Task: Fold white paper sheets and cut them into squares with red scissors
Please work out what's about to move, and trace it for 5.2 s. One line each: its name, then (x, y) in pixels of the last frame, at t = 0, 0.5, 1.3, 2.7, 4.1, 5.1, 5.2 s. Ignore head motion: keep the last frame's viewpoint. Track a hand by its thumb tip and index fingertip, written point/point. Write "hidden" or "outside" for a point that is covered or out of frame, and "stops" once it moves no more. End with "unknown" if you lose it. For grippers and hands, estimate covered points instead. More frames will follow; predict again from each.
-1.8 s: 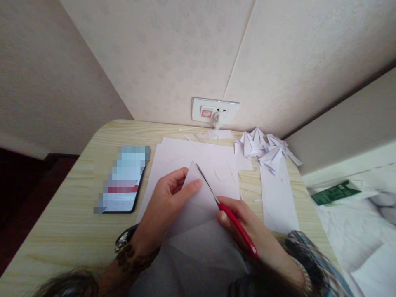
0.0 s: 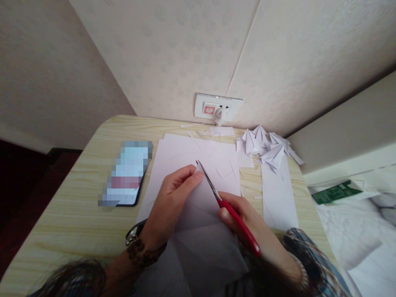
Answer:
red-handled scissors: (226, 206) (225, 206) (232, 183) (238, 170) (248, 201) stops
folded white paper sheet: (201, 227) (200, 227) (204, 230) (207, 180) (204, 208) (219, 175) (224, 168)
left hand: (204, 174)/(195, 189) (204, 173)/(193, 190) (204, 170)/(205, 172) (193, 163)/(190, 150) (201, 186)/(201, 159) (204, 172)/(202, 149) (200, 166)/(202, 148)
right hand: (209, 206)/(225, 224) (211, 208)/(227, 228) (225, 191)/(227, 185) (237, 182)/(234, 174) (233, 216)/(213, 218) (235, 192)/(232, 196) (239, 189)/(233, 192)

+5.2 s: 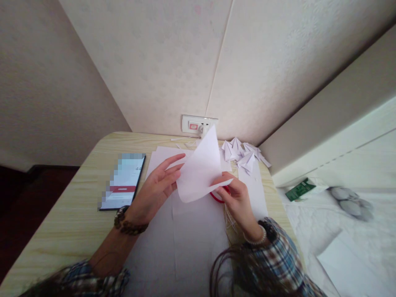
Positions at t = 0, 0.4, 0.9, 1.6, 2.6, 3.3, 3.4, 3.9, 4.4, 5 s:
folded white paper sheet: (202, 171) (212, 166) (196, 164) (194, 173) (196, 159) (202, 171) (201, 171) (199, 170) (204, 171) (204, 171)
left hand: (184, 169)/(186, 156) (183, 173)/(194, 159) (181, 175)/(178, 155) (170, 158)/(192, 160) (184, 172)/(190, 167) (200, 193)/(202, 178) (201, 195)/(201, 182) (203, 194)/(201, 184) (207, 193)/(206, 193) (208, 196)/(206, 192)
right hand: (213, 185)/(211, 189) (219, 185)/(212, 174) (200, 197)/(203, 169) (202, 212)/(190, 207) (216, 183)/(211, 187) (221, 178)/(223, 186) (222, 178)/(224, 188) (226, 175)/(241, 157) (215, 178)/(215, 177) (215, 178)/(218, 181)

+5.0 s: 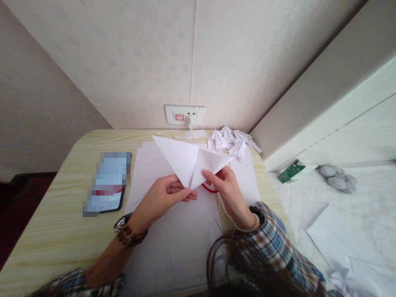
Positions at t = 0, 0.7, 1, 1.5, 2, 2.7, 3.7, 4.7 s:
folded white paper sheet: (192, 163) (191, 162) (191, 162) (190, 166) (191, 165) (193, 165) (194, 167) (200, 172)
left hand: (197, 188)/(196, 184) (194, 186)/(193, 187) (194, 192)/(191, 189) (192, 189)/(188, 190) (193, 186)/(192, 185) (183, 177)/(181, 180) (183, 177)/(180, 174) (179, 175)/(178, 177)
right hand: (203, 169)/(207, 172) (195, 178)/(195, 174) (195, 178)/(195, 172) (201, 171)/(204, 176) (219, 160)/(222, 166) (203, 174)/(210, 179) (204, 172)/(205, 184) (204, 172)/(205, 180)

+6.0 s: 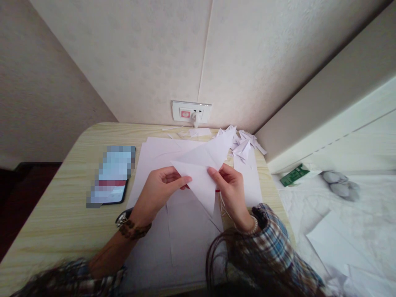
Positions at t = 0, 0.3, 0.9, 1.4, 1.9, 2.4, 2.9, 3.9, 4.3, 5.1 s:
red-handled scissors: (217, 189) (217, 189) (217, 189) (217, 189) (217, 189) (217, 189) (217, 189) (232, 203) outside hidden
folded white paper sheet: (205, 167) (204, 165) (195, 169) (184, 153) (178, 146) (163, 110) hidden hidden hidden hidden
left hand: (195, 179)/(190, 179) (199, 181)/(195, 179) (183, 168)/(179, 168) (179, 164)/(177, 164) (174, 160)/(172, 161) (152, 123)/(145, 125) unknown
right hand: (208, 169)/(209, 177) (210, 168)/(211, 179) (202, 169)/(212, 182) (205, 169)/(209, 175) (204, 170)/(212, 178) (194, 155)/(207, 166) unknown

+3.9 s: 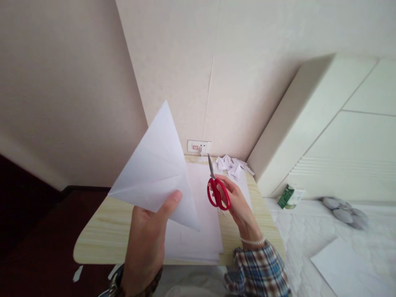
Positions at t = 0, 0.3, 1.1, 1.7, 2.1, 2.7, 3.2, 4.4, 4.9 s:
red-handled scissors: (215, 183) (219, 207) (211, 235) (212, 233) (210, 233) (207, 233) (213, 237) (216, 238) (218, 237)
folded white paper sheet: (159, 173) (163, 170) (166, 176) (168, 175) (168, 174) (171, 173) (174, 186) (180, 191) (182, 191)
left hand: (183, 188)/(176, 194) (184, 186)/(176, 184) (189, 189)/(183, 198) (190, 194)/(182, 194) (191, 194)/(183, 196) (188, 191)/(183, 185) (174, 185)/(167, 171) (174, 190)/(165, 179) (176, 191)/(169, 180)
right hand: (214, 183)/(210, 177) (208, 211)/(208, 195) (203, 237)/(195, 221) (198, 237)/(195, 225) (197, 236)/(191, 226) (199, 233)/(191, 231) (195, 238)/(196, 226) (212, 242)/(203, 233) (203, 240)/(202, 229)

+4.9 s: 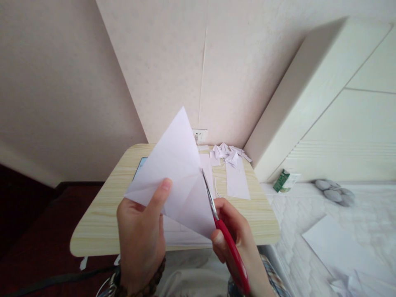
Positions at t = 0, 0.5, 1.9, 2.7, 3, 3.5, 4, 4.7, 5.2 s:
red-handled scissors: (220, 225) (220, 225) (207, 190) (212, 198) stops
folded white paper sheet: (179, 180) (179, 179) (179, 180) (165, 165) (176, 168) (187, 173) (187, 174) (190, 173) (198, 172)
left hand: (172, 180)/(163, 169) (172, 181)/(164, 170) (178, 178)/(172, 166) (168, 174)/(160, 160) (179, 178)/(174, 168) (187, 180)/(183, 176) (190, 182)/(185, 176) (190, 182)/(186, 177) (195, 187)/(199, 183)
right hand: (204, 229)/(202, 217) (208, 228)/(202, 215) (211, 194)/(208, 184) (202, 197)/(199, 198) (215, 184)/(217, 194) (203, 187)/(207, 183) (224, 180)/(227, 186) (227, 182)/(225, 184) (232, 182)/(231, 185)

